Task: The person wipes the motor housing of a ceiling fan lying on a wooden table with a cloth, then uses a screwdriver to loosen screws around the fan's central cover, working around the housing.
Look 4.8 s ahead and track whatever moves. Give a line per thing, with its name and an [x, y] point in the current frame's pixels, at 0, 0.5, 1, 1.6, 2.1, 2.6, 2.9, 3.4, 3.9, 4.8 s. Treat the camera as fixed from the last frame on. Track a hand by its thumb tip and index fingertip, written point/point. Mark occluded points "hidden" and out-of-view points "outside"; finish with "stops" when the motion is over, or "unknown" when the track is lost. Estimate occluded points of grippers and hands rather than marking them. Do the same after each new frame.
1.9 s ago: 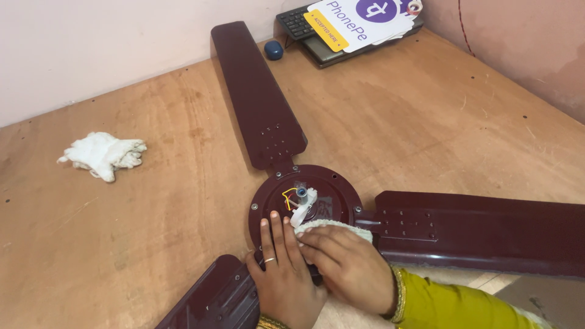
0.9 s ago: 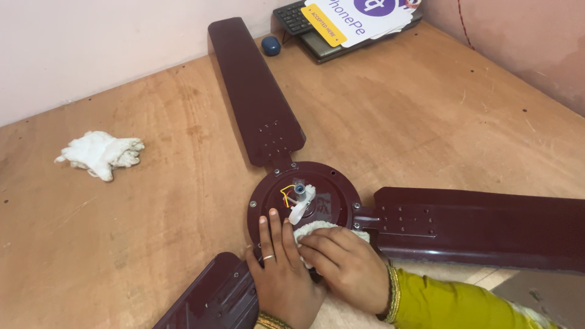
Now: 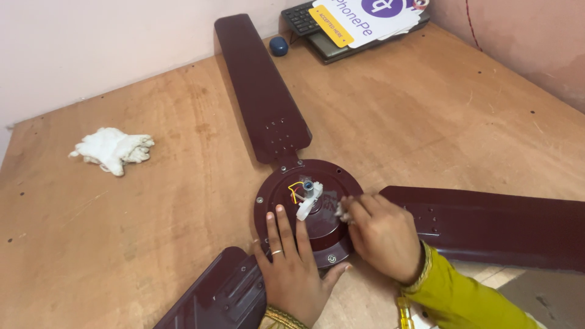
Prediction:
white wiping cloth: [344, 212] [329, 234] [308, 244] [288, 228] [311, 242] [271, 223] [300, 235] [262, 227] [302, 239] [248, 243]
left hand: [349, 263]/[297, 212] [340, 262]/[344, 230] [312, 256]/[310, 240] [296, 243]/[290, 228] [309, 252]/[304, 247] [283, 231]/[274, 215] [335, 257]/[330, 236] [278, 240]/[272, 228] [325, 256]/[320, 239] [293, 242]/[282, 243]
right hand: [356, 221]/[346, 199] [330, 245]/[328, 203] [335, 215]/[329, 190] [327, 221]/[322, 198] [327, 223]/[320, 202] [324, 224]/[317, 206] [330, 219]/[319, 208] [328, 220]/[321, 214] [331, 222]/[321, 213] outside/[400, 322]

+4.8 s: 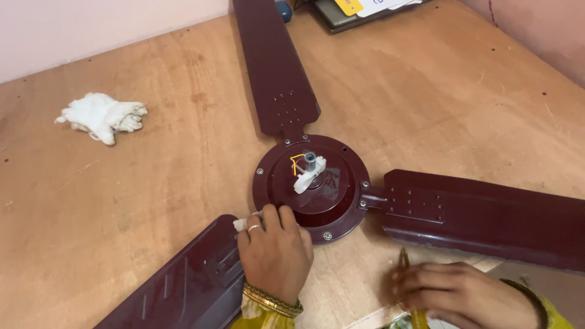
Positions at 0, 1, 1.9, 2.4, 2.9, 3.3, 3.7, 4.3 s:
white wiping cloth: [249, 222] [288, 230] [282, 231] stops
yellow-handled screwdriver: [413, 297] [385, 167] [367, 180] [369, 182] [371, 179] [373, 178] [369, 187] [383, 190]
maroon three-blade ceiling fan: [311, 186] [296, 186] stops
left hand: [296, 223]/[284, 223] [324, 240]/[330, 217] [324, 237]/[329, 214] [324, 233]/[329, 212] [325, 231]/[329, 211] stops
right hand: [423, 319]/[402, 308] [380, 173]/[395, 136] [356, 188]/[361, 158] [367, 189]/[364, 161] [371, 183]/[374, 155] [366, 183]/[375, 154] [360, 194]/[368, 168] [378, 199]/[386, 170]

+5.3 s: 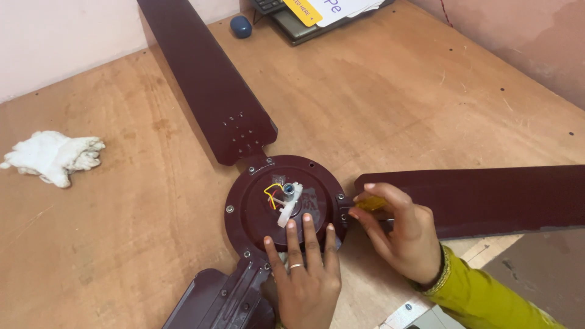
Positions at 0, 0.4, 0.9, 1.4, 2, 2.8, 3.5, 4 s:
yellow-handled screwdriver: [369, 204] [363, 213] [369, 211] [367, 209] [367, 208] [392, 197] [380, 182] [374, 175]
right hand: [357, 211]/[372, 181] [358, 219]/[373, 202] [366, 217]/[382, 209] [379, 222]/[382, 215] [410, 215]/[382, 220] [438, 187]/[404, 187] [412, 166]/[393, 171] [399, 153]/[384, 161]

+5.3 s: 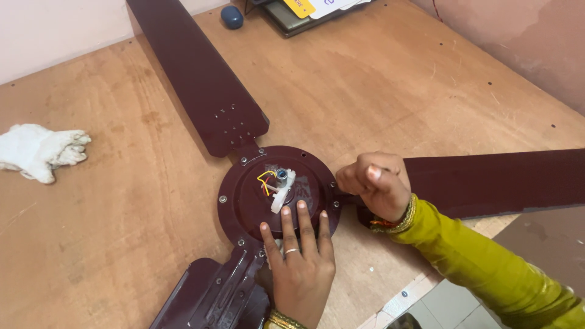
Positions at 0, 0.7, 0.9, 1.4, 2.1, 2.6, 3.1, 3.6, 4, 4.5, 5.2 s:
yellow-handled screwdriver: [358, 175] [378, 167] [373, 179] [363, 185] [355, 181] [352, 180] [349, 181] [343, 180] [344, 181] [360, 175] [355, 163]
right hand: [374, 170]/[377, 187] [371, 173]/[374, 159] [386, 187]/[372, 170] [367, 195]/[363, 182] [375, 187]/[361, 174] [385, 178]/[362, 167] [367, 185]/[365, 176] [366, 192]/[357, 182] [371, 196]/[376, 187] [347, 185]/[358, 167] [357, 169]/[368, 144]

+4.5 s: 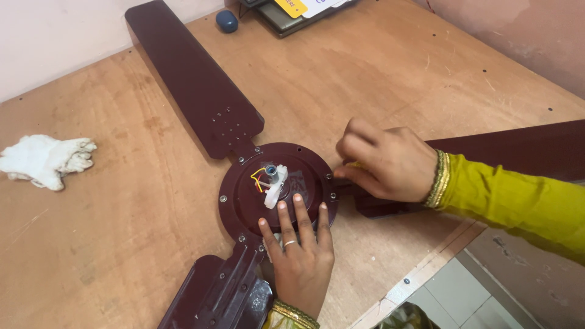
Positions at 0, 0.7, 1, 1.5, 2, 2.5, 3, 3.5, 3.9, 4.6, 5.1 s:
yellow-handled screwdriver: [352, 165] [346, 154] [358, 152] [357, 152] [360, 155] [358, 153] [357, 153] [359, 154] stops
right hand: [340, 176]/[350, 157] [349, 160]/[358, 134] [353, 156]/[374, 133] [357, 160]/[374, 135] [361, 164]/[385, 141] [365, 163]/[378, 139] [367, 160]/[376, 140] [368, 161]/[380, 139] [371, 160]/[386, 140] [368, 161]/[390, 148] [370, 162]/[385, 142]

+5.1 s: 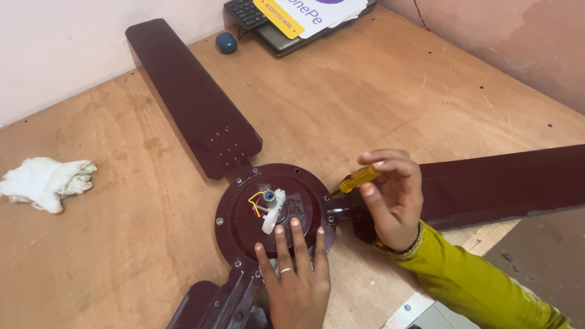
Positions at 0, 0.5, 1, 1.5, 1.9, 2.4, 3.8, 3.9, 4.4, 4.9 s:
yellow-handled screwdriver: [356, 179] [356, 181] [353, 180] [353, 179] [356, 182] [354, 185] [349, 188] [354, 191] [358, 186] [358, 184]
right hand: [365, 184]/[379, 166] [370, 187]/[374, 166] [360, 187]/[372, 167] [360, 188]/[367, 165] [366, 187]/[374, 162] [367, 189]/[368, 172] [361, 197]/[362, 183] [357, 195]/[369, 183] [359, 186]/[370, 167] [367, 188]/[376, 169]

